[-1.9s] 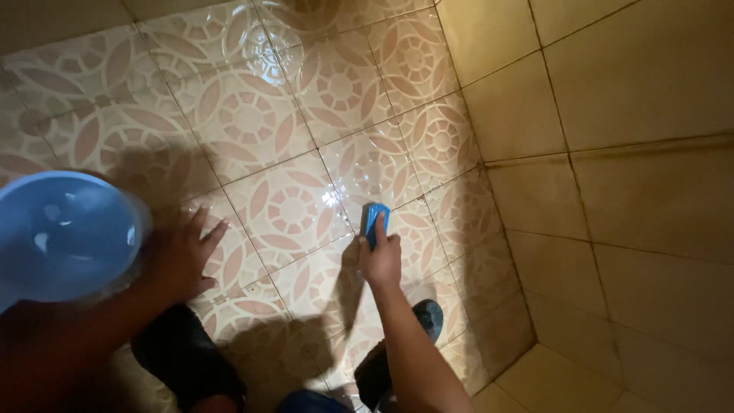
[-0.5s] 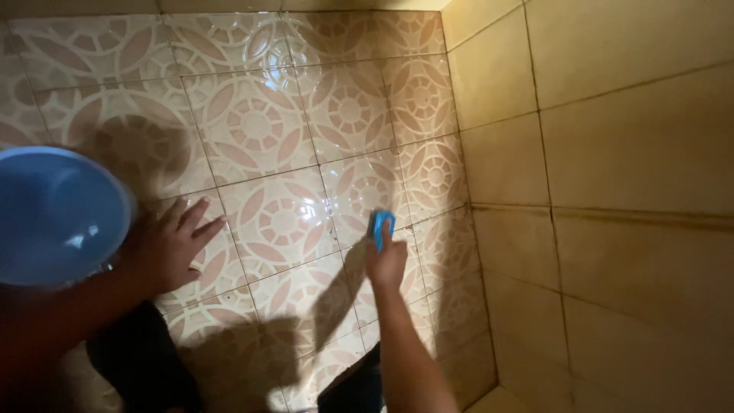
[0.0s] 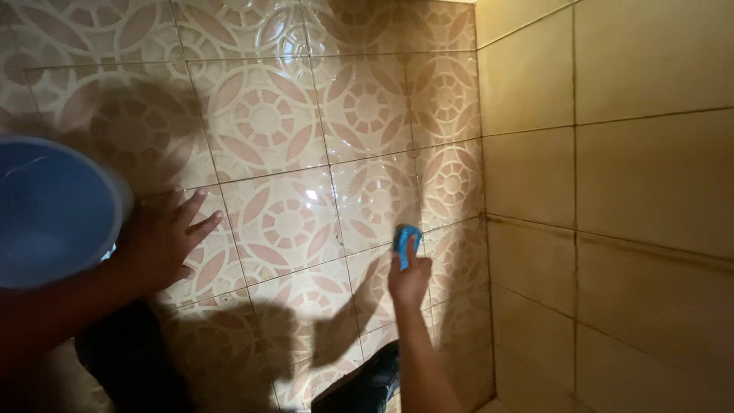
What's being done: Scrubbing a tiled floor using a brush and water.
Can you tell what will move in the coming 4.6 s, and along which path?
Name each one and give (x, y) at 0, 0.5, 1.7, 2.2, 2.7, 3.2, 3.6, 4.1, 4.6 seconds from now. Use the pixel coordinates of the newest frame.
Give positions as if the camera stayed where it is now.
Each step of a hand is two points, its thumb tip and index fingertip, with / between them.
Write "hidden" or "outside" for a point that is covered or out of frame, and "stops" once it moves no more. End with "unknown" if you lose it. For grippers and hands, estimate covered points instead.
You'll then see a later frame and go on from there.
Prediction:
blue scrub brush: (406, 244) (394, 232) (370, 182) (373, 148) (350, 133) (313, 177) (298, 177) (292, 145) (232, 163)
left hand: (190, 275)/(219, 215) (194, 263)/(220, 205) (202, 240)/(230, 196) (201, 249)/(231, 197) (212, 210)/(223, 186) (204, 208)/(214, 186) (196, 209)/(200, 187) (201, 218)/(209, 192) (191, 222)/(199, 193)
right hand: (398, 255)/(416, 233) (385, 243)/(400, 219) (360, 198)/(371, 173) (358, 168)/(372, 142) (339, 155)/(349, 128) (310, 197)/(311, 167) (295, 198)/(294, 167) (286, 171)/(288, 139) (229, 173)/(240, 188)

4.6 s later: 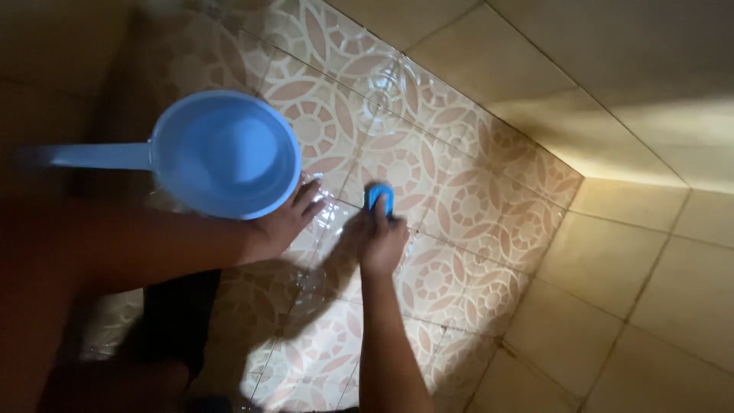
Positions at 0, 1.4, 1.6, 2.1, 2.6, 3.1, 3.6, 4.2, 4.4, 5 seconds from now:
blue scrub brush: (378, 202) (314, 177) (309, 218) (321, 191) (358, 189) (370, 226) (381, 249) (392, 234) (378, 255) (404, 251)
left hand: (298, 216)/(322, 199) (280, 219)/(290, 200) (275, 228)/(288, 205) (273, 231)/(297, 216) (277, 246)/(313, 218) (299, 233)/(327, 216) (282, 254)/(324, 211) stops
right hand: (373, 208)/(369, 221) (304, 202)/(308, 176) (304, 242)/(302, 208) (314, 194)/(323, 198) (343, 209)/(356, 186) (352, 239)/(370, 218) (358, 261)/(387, 245) (360, 247)/(398, 232) (344, 270)/(384, 254) (387, 265)/(409, 248)

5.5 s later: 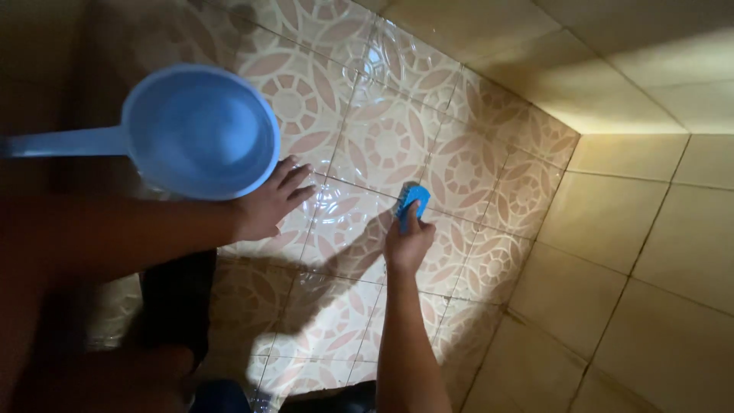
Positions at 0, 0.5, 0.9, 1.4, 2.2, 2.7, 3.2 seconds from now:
blue scrub brush: (413, 205) (393, 254) (381, 244) (379, 186) (313, 182) (306, 235) (314, 217)
left hand: (272, 233)/(306, 188) (275, 236)/(308, 189) (271, 234)/(306, 187) (265, 229)/(302, 185) (271, 208)/(287, 168) (360, 157)/(357, 152) (299, 32)/(267, 34)
right hand: (394, 222)/(412, 203) (374, 268)/(394, 250) (364, 260)/(382, 238) (359, 208)/(378, 184) (311, 211)/(310, 183) (291, 269)/(311, 232) (297, 238)/(314, 211)

